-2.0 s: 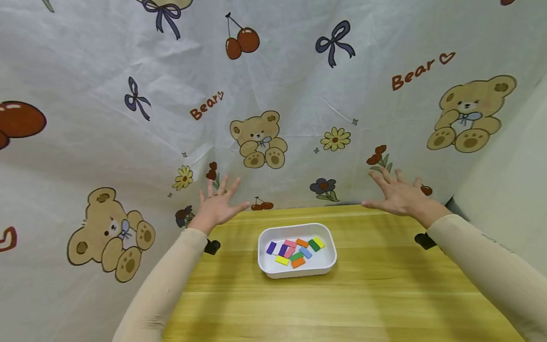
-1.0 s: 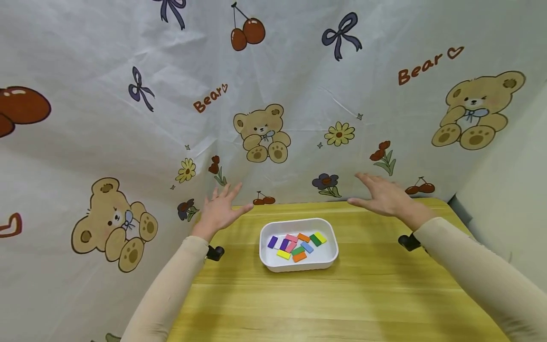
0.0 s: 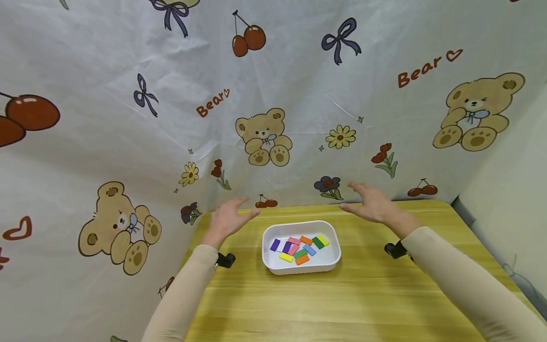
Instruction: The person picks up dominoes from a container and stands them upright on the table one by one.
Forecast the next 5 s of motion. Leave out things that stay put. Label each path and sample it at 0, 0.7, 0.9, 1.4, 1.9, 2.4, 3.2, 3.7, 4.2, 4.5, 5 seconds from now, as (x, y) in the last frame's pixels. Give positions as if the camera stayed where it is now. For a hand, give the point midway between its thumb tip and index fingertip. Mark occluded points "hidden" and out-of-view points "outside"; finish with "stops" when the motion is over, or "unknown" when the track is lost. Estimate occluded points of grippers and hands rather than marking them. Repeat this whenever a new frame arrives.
yellow domino: (323, 239) (323, 239) (323, 239) (323, 239) hidden hidden hidden hidden (313, 244) stops
left hand: (256, 203) (263, 211) (264, 214) (266, 222) (267, 227) (268, 230) (271, 230) stops
right hand: (349, 195) (338, 208) (336, 211) (328, 220) (320, 233) (315, 237) (317, 235) (320, 239) (317, 240) stops

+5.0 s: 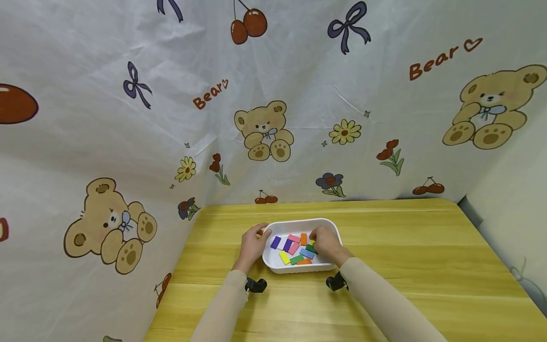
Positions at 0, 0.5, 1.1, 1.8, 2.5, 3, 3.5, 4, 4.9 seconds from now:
yellow domino: (313, 242) (312, 241) (311, 240) (314, 236) (316, 231) (324, 226) (335, 222) (342, 223) (346, 237)
right hand: (316, 243) (315, 241) (315, 241) (315, 238) (319, 234) (327, 229) (337, 224) (344, 225) (349, 239)

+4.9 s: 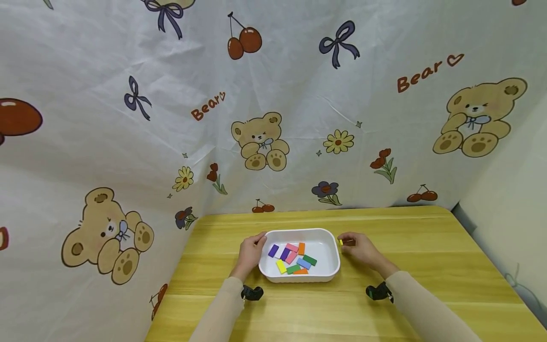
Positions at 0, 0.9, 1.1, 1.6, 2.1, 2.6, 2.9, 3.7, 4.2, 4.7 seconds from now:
right hand: (344, 245) (346, 246) (345, 246) (348, 241) (344, 235) (332, 236) (323, 237) (308, 243) (307, 247) (307, 253)

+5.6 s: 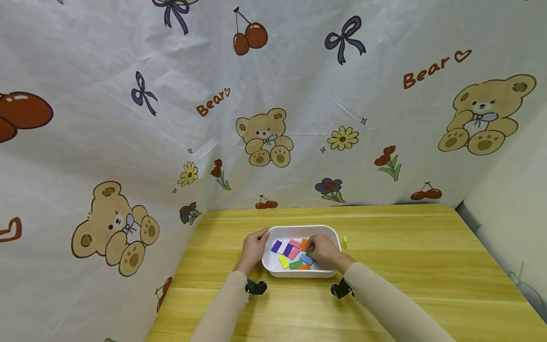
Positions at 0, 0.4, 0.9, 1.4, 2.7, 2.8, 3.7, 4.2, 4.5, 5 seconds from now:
dark green domino: (310, 253) (310, 251) (309, 250) (310, 248) (312, 241) (313, 240) (332, 229) (345, 227) (348, 229) (351, 236)
right hand: (314, 255) (313, 254) (312, 254) (312, 252) (315, 245) (316, 244) (334, 233) (346, 229) (350, 232) (355, 237)

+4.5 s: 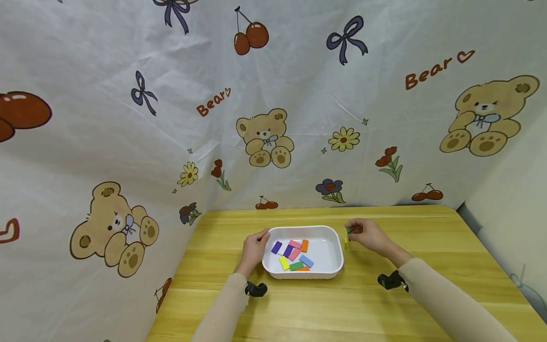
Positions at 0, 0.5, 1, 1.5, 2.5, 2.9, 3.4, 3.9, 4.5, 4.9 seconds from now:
dark green domino: (349, 230) (352, 237) (353, 242) stops
right hand: (351, 233) (355, 238) (356, 243) (356, 245) (353, 238) (342, 238) (329, 240) (315, 245) (307, 251) (307, 256)

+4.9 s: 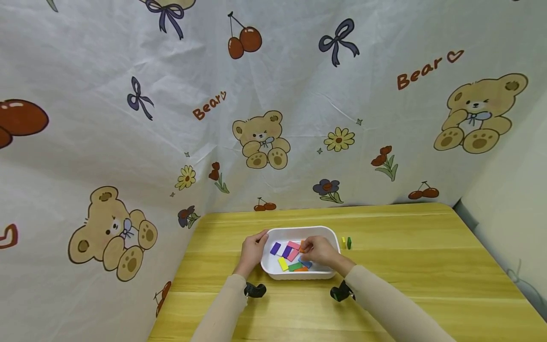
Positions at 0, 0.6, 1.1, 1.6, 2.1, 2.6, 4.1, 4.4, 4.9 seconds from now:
light blue domino: (306, 263) (302, 258) (304, 258) (304, 259) (305, 258) (306, 252) (324, 235) (329, 235) (340, 234)
right hand: (305, 256) (306, 261) (307, 262) (307, 263) (308, 262) (309, 255) (327, 237) (332, 237) (343, 236)

